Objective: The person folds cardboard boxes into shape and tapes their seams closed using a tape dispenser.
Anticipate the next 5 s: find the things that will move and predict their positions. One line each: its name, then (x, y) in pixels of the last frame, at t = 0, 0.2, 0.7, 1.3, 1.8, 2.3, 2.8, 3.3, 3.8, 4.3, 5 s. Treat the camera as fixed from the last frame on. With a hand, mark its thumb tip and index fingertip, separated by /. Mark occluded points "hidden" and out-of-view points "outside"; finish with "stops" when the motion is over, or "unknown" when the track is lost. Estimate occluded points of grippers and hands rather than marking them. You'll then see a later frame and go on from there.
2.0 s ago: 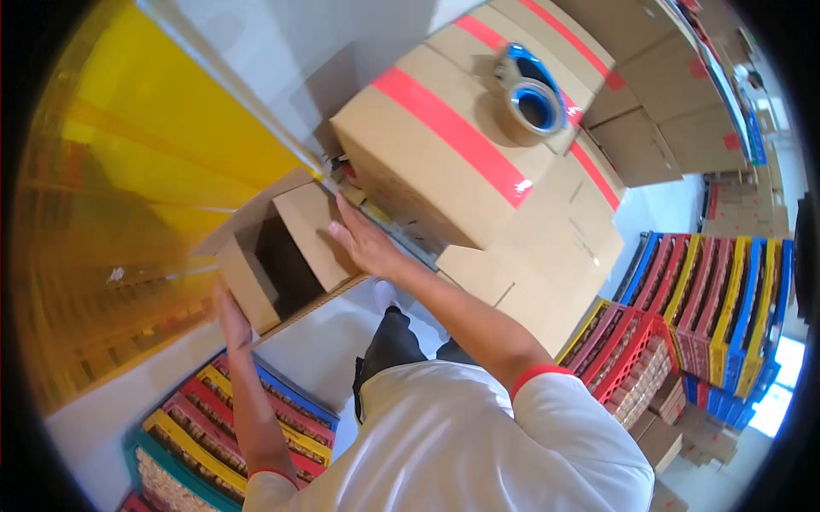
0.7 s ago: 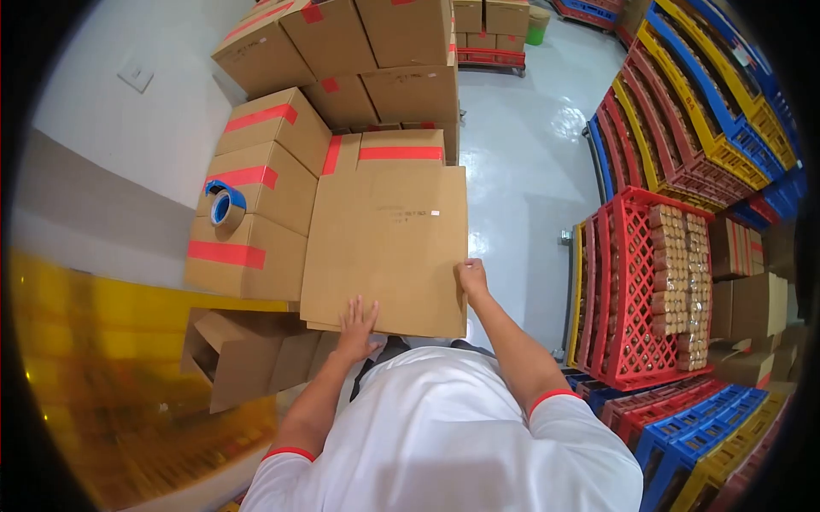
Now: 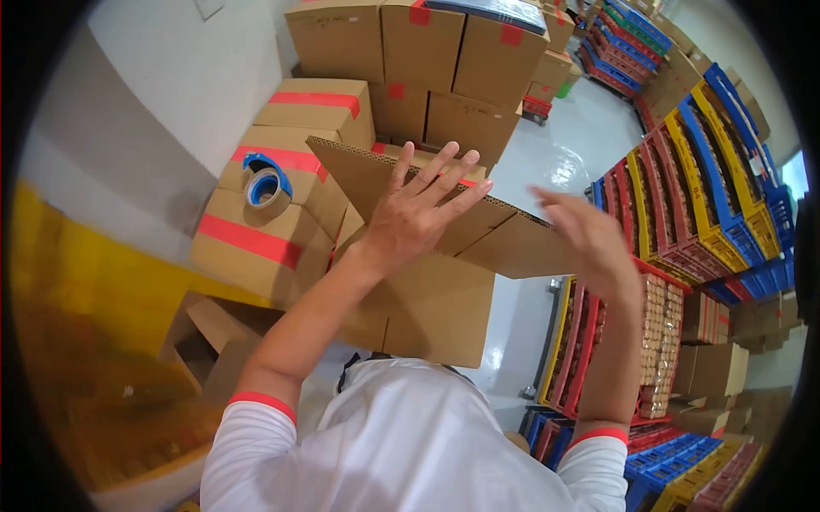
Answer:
brown cardboard box: (442, 230) (441, 203) (465, 211) (388, 183) (433, 221) (420, 206) (410, 218) (408, 220) (387, 207) (387, 209) (378, 231)
left hand: (448, 198)/(484, 183) (455, 209)/(475, 189) (459, 281)/(430, 295) (391, 242)/(363, 266) (346, 207)/(335, 185) (419, 191)/(402, 132) (361, 170)/(336, 148) (348, 168)/(326, 160) (361, 184)/(335, 143) (420, 259)/(423, 214) (404, 221)/(387, 176)
right hand: (554, 204)/(539, 197) (515, 175)/(508, 161) (522, 168)/(528, 160) (414, 252)/(444, 253) (368, 228)/(360, 174) (436, 182)/(447, 132) (442, 250)/(446, 218) (440, 252)/(437, 223) (444, 253)/(429, 221) (499, 113)/(491, 112) (395, 166)/(394, 147)

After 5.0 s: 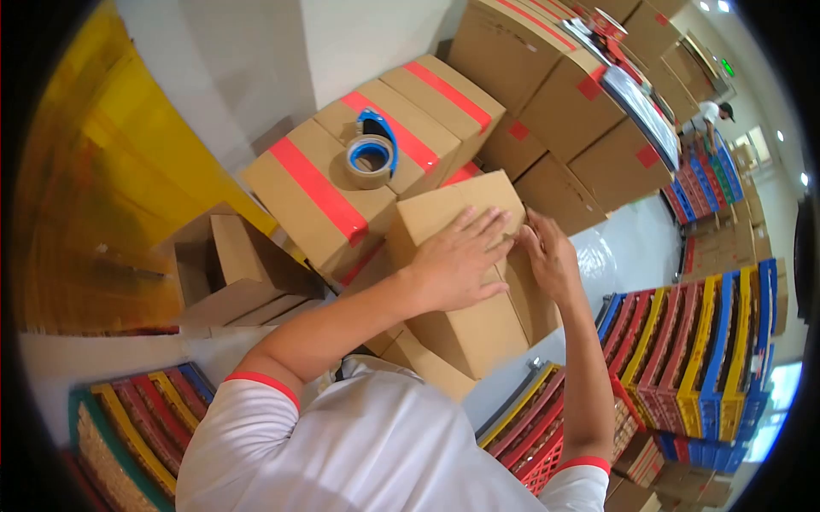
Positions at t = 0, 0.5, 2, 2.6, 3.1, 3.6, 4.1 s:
brown cardboard box: (471, 275) (424, 257) (475, 255) (458, 272) (452, 275) (471, 276) (491, 284)
blue tape dispenser: (372, 151) (372, 147) (552, 316) (481, 210) (479, 212) (513, 272) (547, 382)
left hand: (505, 284)/(512, 234) (491, 263)/(500, 223) (538, 268)/(516, 302) (458, 164)/(440, 186) (432, 177)/(443, 194) (449, 233)/(485, 185) (506, 370)/(545, 320)
right hand: (522, 229)/(525, 207) (378, 159)/(394, 151) (534, 340)/(565, 309) (480, 227)/(491, 193) (473, 226)/(489, 199) (510, 284)/(518, 259) (536, 403)/(555, 369)

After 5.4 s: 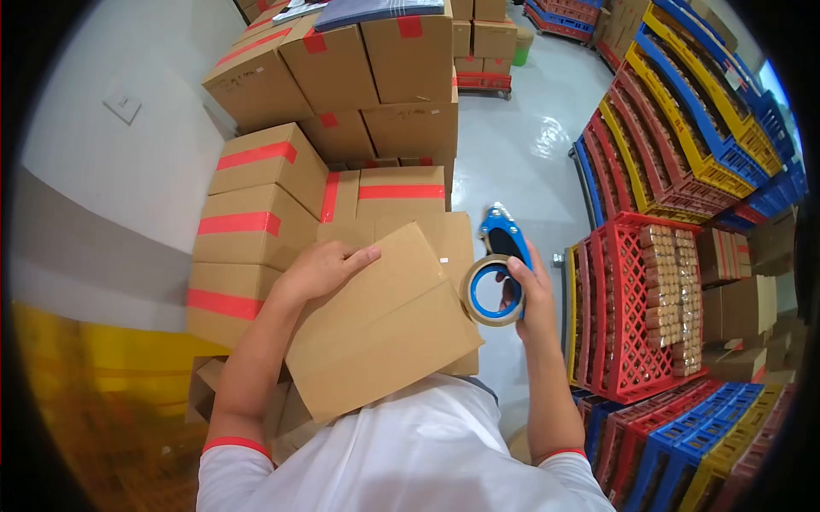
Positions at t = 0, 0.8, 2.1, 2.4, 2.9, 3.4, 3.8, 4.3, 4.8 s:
brown cardboard box: (382, 320) (363, 326) (331, 327) (331, 327) (331, 327) (331, 327) (331, 327) (329, 315) (346, 314)
blue tape dispenser: (497, 266) (355, 177) (489, 323) (427, 297) (415, 290) (394, 279) (369, 252) (373, 242) (449, 309)
left hand: (379, 251)/(346, 277) (345, 256)/(321, 286) (325, 266)/(377, 257) (381, 245)/(410, 246) (289, 196)/(330, 213) (346, 214)/(361, 219) (330, 197)/(337, 210) (322, 192)/(344, 200) (346, 177)/(365, 204)
right hand: (510, 259)/(512, 229) (363, 189)/(358, 131) (473, 354)/(528, 306) (436, 331)/(437, 278) (430, 323)/(429, 250) (412, 318)/(389, 259) (375, 269)/(372, 226) (377, 264)/(375, 218) (457, 341)/(451, 285)

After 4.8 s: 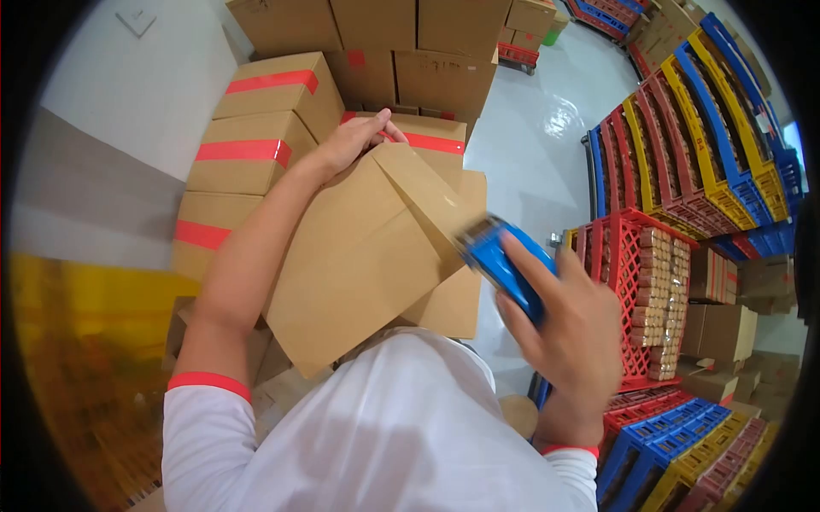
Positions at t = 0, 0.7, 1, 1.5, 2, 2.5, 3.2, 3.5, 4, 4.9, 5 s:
brown cardboard box: (368, 259) (371, 253) (367, 251) (373, 252) (372, 267) (379, 263) (387, 260) (415, 275) (371, 232) (367, 259) (357, 255)
blue tape dispenser: (506, 266) (490, 291) (532, 269) (462, 207) (503, 197) (404, 115) (435, 149) (514, 268) (528, 232) (405, 98) (463, 131)
left hand: (388, 110)/(402, 142) (465, 251)/(466, 180) (456, 260)/(479, 190) (452, 259)/(496, 187) (358, 173)/(350, 187) (373, 171)/(371, 174) (402, 159)/(388, 175) (466, 217)/(455, 176) (287, 220)/(278, 273) (378, 248)/(343, 161) (370, 242)/(335, 159)
right hand: (507, 301)/(514, 241) (495, 303)/(492, 273) (537, 271)/(551, 249) (470, 189)/(477, 174) (501, 238)/(532, 158) (406, 118)/(414, 72) (448, 139)/(441, 124) (533, 262)/(515, 234) (556, 228)/(518, 232) (409, 108)/(417, 56) (468, 151)/(499, 85)

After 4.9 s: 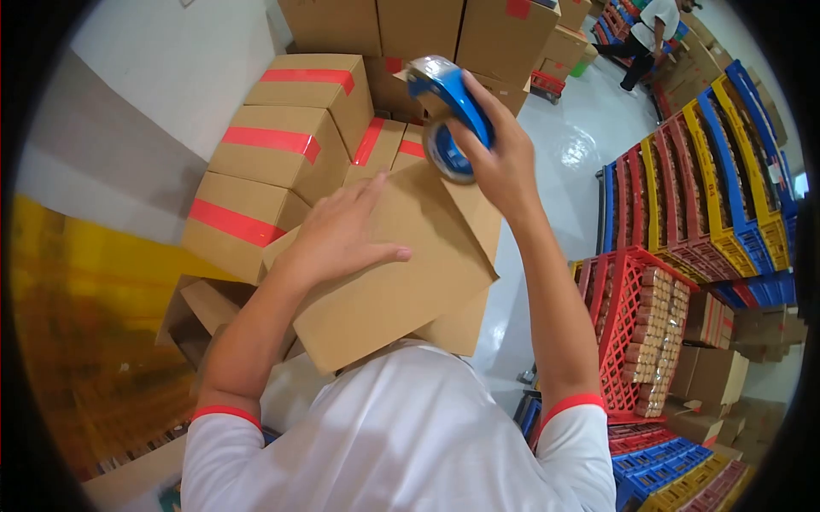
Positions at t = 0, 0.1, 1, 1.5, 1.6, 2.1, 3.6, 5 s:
brown cardboard box: (391, 266) (382, 261) (383, 270) (383, 270) (383, 270) (398, 264) (417, 271) (386, 260)
blue tape dispenser: (450, 118) (502, 158) (539, 270) (484, 227) (472, 214) (483, 209) (508, 300) (458, 202)
left hand: (402, 256)/(379, 168) (395, 250)/(372, 165) (507, 220)/(520, 236) (418, 129)/(412, 147) (412, 129)/(409, 144) (426, 137)/(413, 156) (484, 258)/(497, 203) (385, 166)/(378, 183)
right hand: (452, 128)/(466, 79) (505, 178)/(541, 121) (511, 298)/(550, 273) (483, 251)/(493, 198) (471, 232)/(478, 185) (474, 234)/(488, 186) (512, 314)/(510, 286) (461, 247)/(454, 182)

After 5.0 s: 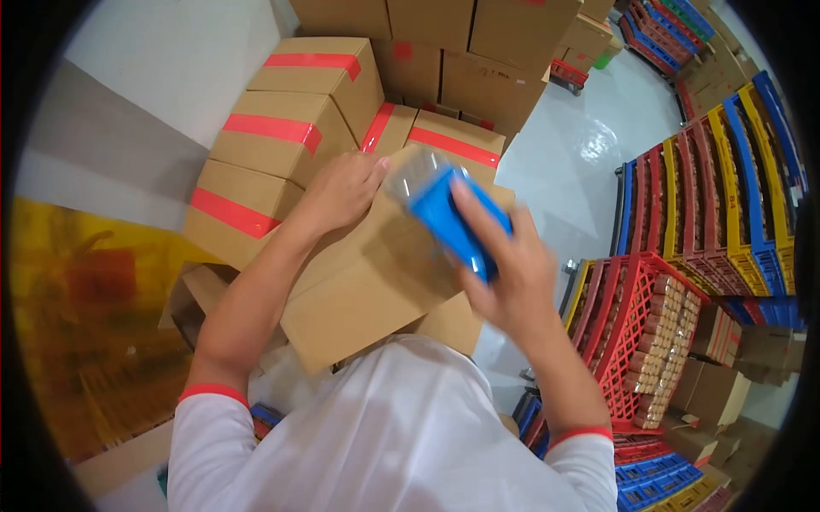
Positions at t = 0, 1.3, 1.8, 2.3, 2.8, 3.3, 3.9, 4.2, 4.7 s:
brown cardboard box: (372, 269) (409, 265) (329, 271) (351, 287) (421, 276) (411, 250) (400, 252) (401, 250) (291, 170)
blue tape dispenser: (448, 215) (508, 253) (343, 69) (253, 147) stops
left hand: (381, 162)/(375, 178) (410, 157)/(392, 171) (271, 166)/(273, 141) (261, 288)/(284, 265) (324, 257)/(352, 249) (296, 281)/(321, 261) (362, 294)/(373, 263) (299, 248)/(306, 230) (216, 366)/(172, 322)
right hand: (454, 260)/(446, 190) (529, 241)/(513, 218) (357, 60)/(362, 56) (257, 138)/(270, 123) (481, 184)/(469, 186) (516, 303)/(497, 275) (399, 288)/(391, 255) (523, 259)/(519, 239) (473, 274)/(429, 233)

